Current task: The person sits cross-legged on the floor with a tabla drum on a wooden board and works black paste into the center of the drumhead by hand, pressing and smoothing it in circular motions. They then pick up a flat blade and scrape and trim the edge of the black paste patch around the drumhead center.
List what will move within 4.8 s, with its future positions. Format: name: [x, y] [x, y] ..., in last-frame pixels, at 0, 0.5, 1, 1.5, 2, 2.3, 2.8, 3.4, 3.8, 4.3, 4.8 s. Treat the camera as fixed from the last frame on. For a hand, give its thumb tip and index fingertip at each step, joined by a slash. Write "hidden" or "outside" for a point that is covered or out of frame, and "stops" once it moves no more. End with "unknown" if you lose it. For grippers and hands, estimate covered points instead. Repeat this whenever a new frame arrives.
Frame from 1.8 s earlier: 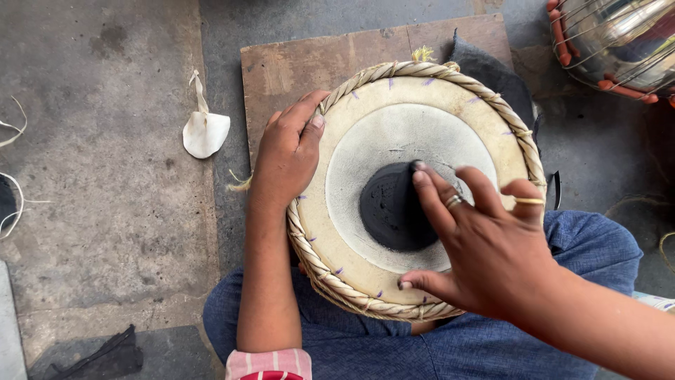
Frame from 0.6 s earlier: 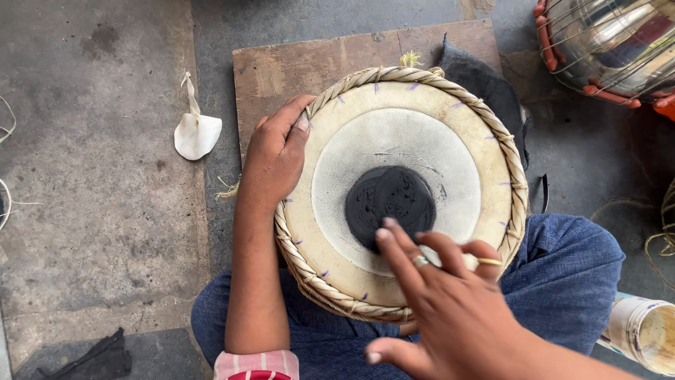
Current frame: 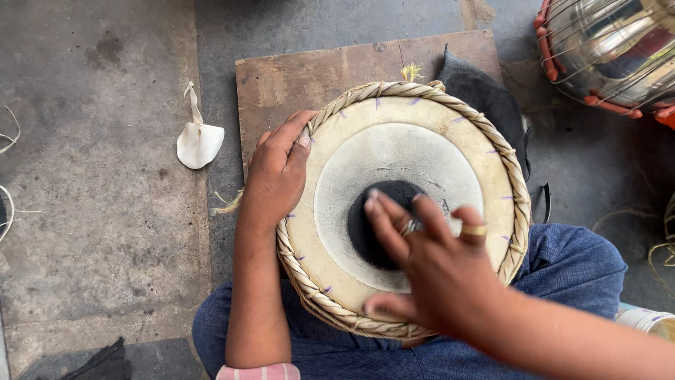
tabla drum with cream head and braided rim: [402, 209] [403, 207] [388, 209] [347, 218] [358, 220] [361, 218] [392, 200] [407, 197] stops
left hand: [307, 136]/[312, 111] [306, 137]/[312, 112] [305, 149]/[306, 111] [267, 152]/[271, 121] [275, 154]/[279, 122] [276, 153]/[281, 119] [299, 140]/[302, 109] [316, 135]/[316, 103] stops
right hand: [368, 315]/[386, 209] [368, 310]/[389, 209] [566, 186]/[606, 139] [452, 173]/[477, 127] [450, 178]/[474, 128] [457, 191]/[475, 135] [531, 141]/[560, 118] [388, 332]/[385, 229] [384, 328]/[401, 209] [374, 343]/[401, 226] [376, 357]/[392, 237]

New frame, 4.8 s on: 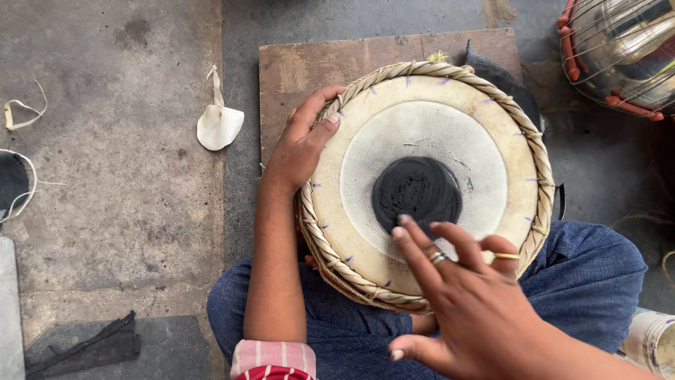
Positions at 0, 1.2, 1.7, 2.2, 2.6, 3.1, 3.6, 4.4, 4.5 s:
left hand: [336, 119]/[340, 89] [336, 121]/[341, 91] [333, 119]/[341, 91] [328, 121]/[336, 95] [329, 124]/[336, 96] [362, 135]/[331, 76] [332, 122]/[340, 85] [329, 131]/[339, 94] [329, 131]/[339, 94]
right hand: [389, 338]/[409, 221] [392, 282]/[417, 181] [383, 306]/[391, 195] [384, 333]/[398, 221] [400, 301]/[436, 201] [473, 209]/[478, 152] [413, 304]/[415, 210] [412, 287]/[453, 190] [409, 328]/[444, 218]

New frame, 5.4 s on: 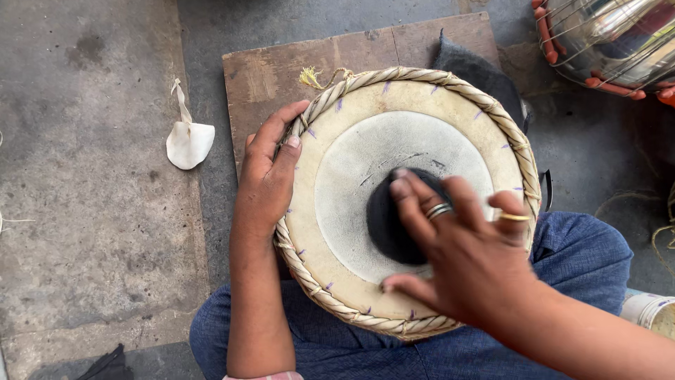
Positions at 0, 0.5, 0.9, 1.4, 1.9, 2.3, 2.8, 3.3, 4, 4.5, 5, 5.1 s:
left hand: [298, 142]/[303, 105] [296, 143]/[301, 105] [296, 140]/[304, 102] [329, 145]/[299, 92] [307, 142]/[301, 104] [300, 140]/[298, 102] [302, 141]/[302, 103] [302, 142]/[302, 104] [295, 143]/[295, 109] [297, 141]/[296, 105] [317, 128]/[296, 89] [312, 130]/[308, 96]
right hand: [386, 294]/[413, 195] [369, 315]/[389, 215] [415, 340]/[436, 229] [460, 235]/[455, 163] [417, 300]/[423, 191] [406, 341]/[421, 213] [387, 341]/[414, 215] [380, 335]/[405, 215] [376, 283]/[412, 187] [407, 330]/[431, 220] [438, 99]/[459, 26] [431, 178]/[430, 104]

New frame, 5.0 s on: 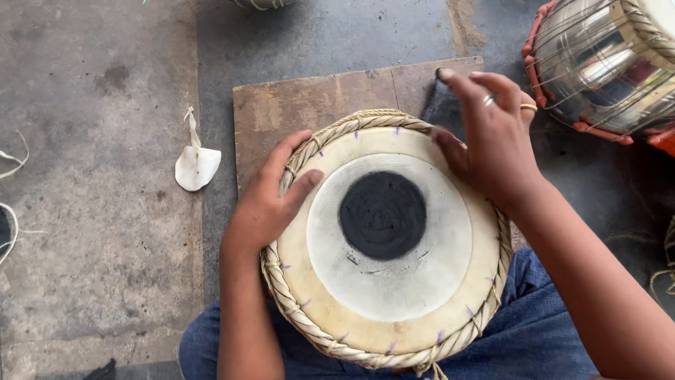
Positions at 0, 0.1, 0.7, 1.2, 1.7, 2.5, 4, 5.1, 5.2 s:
tabla drum with cream head and braided rim: [387, 239] [389, 240] [394, 238] [396, 234] [384, 235] [395, 226] [393, 228] [393, 234] [391, 234]
left hand: [312, 164]/[296, 127] [308, 164]/[307, 132] [306, 159]/[311, 134] [302, 156]/[306, 130] [297, 176]/[258, 135] [298, 165]/[305, 139] [311, 159]/[318, 122] [299, 166]/[318, 135] [297, 165]/[316, 134]
right hand: [429, 139]/[447, 77] [421, 213]/[420, 145] [369, 322]/[376, 225] [380, 334]/[420, 237] [452, 150]/[483, 91] [378, 357]/[360, 253] [419, 352]/[402, 260] [387, 345]/[399, 262] [366, 370]/[380, 270]

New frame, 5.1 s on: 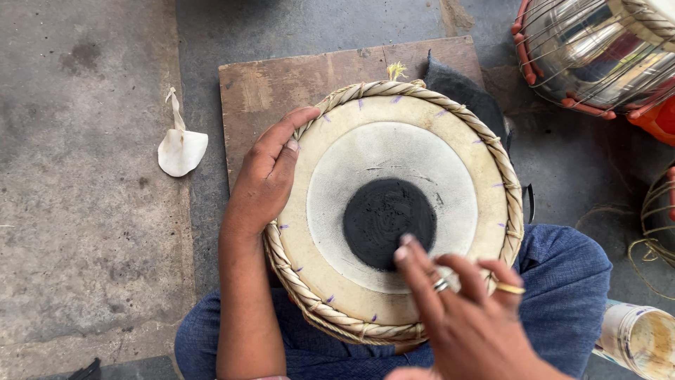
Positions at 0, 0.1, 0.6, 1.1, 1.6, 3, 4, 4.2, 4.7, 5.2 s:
tabla drum with cream head and braided rim: [393, 210] [391, 210] [389, 214] [385, 205] [383, 219] [343, 199] [344, 201] [359, 205] [379, 209] [379, 209]
flat curved metal blade: [530, 204] [530, 204] [530, 204] [530, 204] [530, 204] [530, 204] [530, 204] [540, 218] [573, 267] [571, 240]
left hand: [295, 143]/[314, 110] [293, 142]/[312, 109] [289, 149]/[303, 112] [306, 156]/[288, 110] [384, 344]/[353, 303] [345, 324]/[322, 267] [345, 314]/[319, 269] [353, 327]/[329, 283] [530, 324]/[503, 298] [477, 270]/[473, 262]
right hand: [393, 320]/[401, 237] [373, 345]/[383, 245] [374, 343]/[418, 235] [469, 132]/[473, 66] [471, 155]/[453, 97] [429, 184]/[420, 153] [510, 187]/[525, 184] [549, 185]/[557, 185] outside outside

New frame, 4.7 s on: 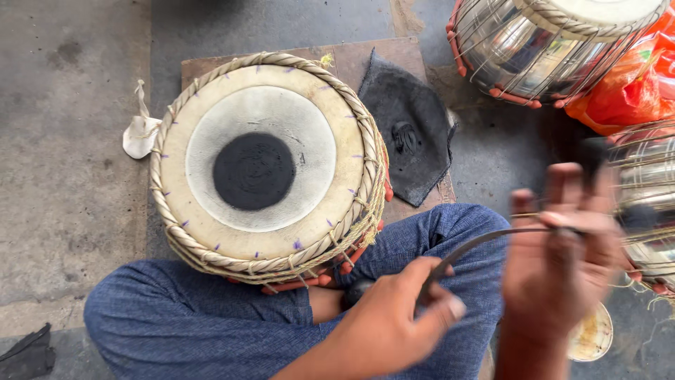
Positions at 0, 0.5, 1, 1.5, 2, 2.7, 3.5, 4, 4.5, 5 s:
flat curved metal blade: [480, 240] [478, 214] [477, 197] [483, 205] [477, 222] [459, 236] [432, 180] [427, 173] [417, 216] [377, 250]
left hand: [435, 293]/[422, 273] [391, 241]/[385, 233] [345, 230]/[341, 210] [375, 212]/[369, 202] [342, 245]/[342, 224] [343, 258]/[343, 235] [328, 230]/[318, 206] [359, 254]/[357, 243] [364, 271]/[359, 270] [325, 310]/[321, 300]
right hand: [572, 235]/[558, 231] [571, 316]/[463, 328] [535, 335]/[402, 322] [544, 297]/[427, 319] [504, 251]/[440, 298] [436, 230]/[426, 211] [401, 246]/[390, 195] [389, 229]/[376, 223] [440, 138]/[432, 138] [411, 116]/[413, 112]

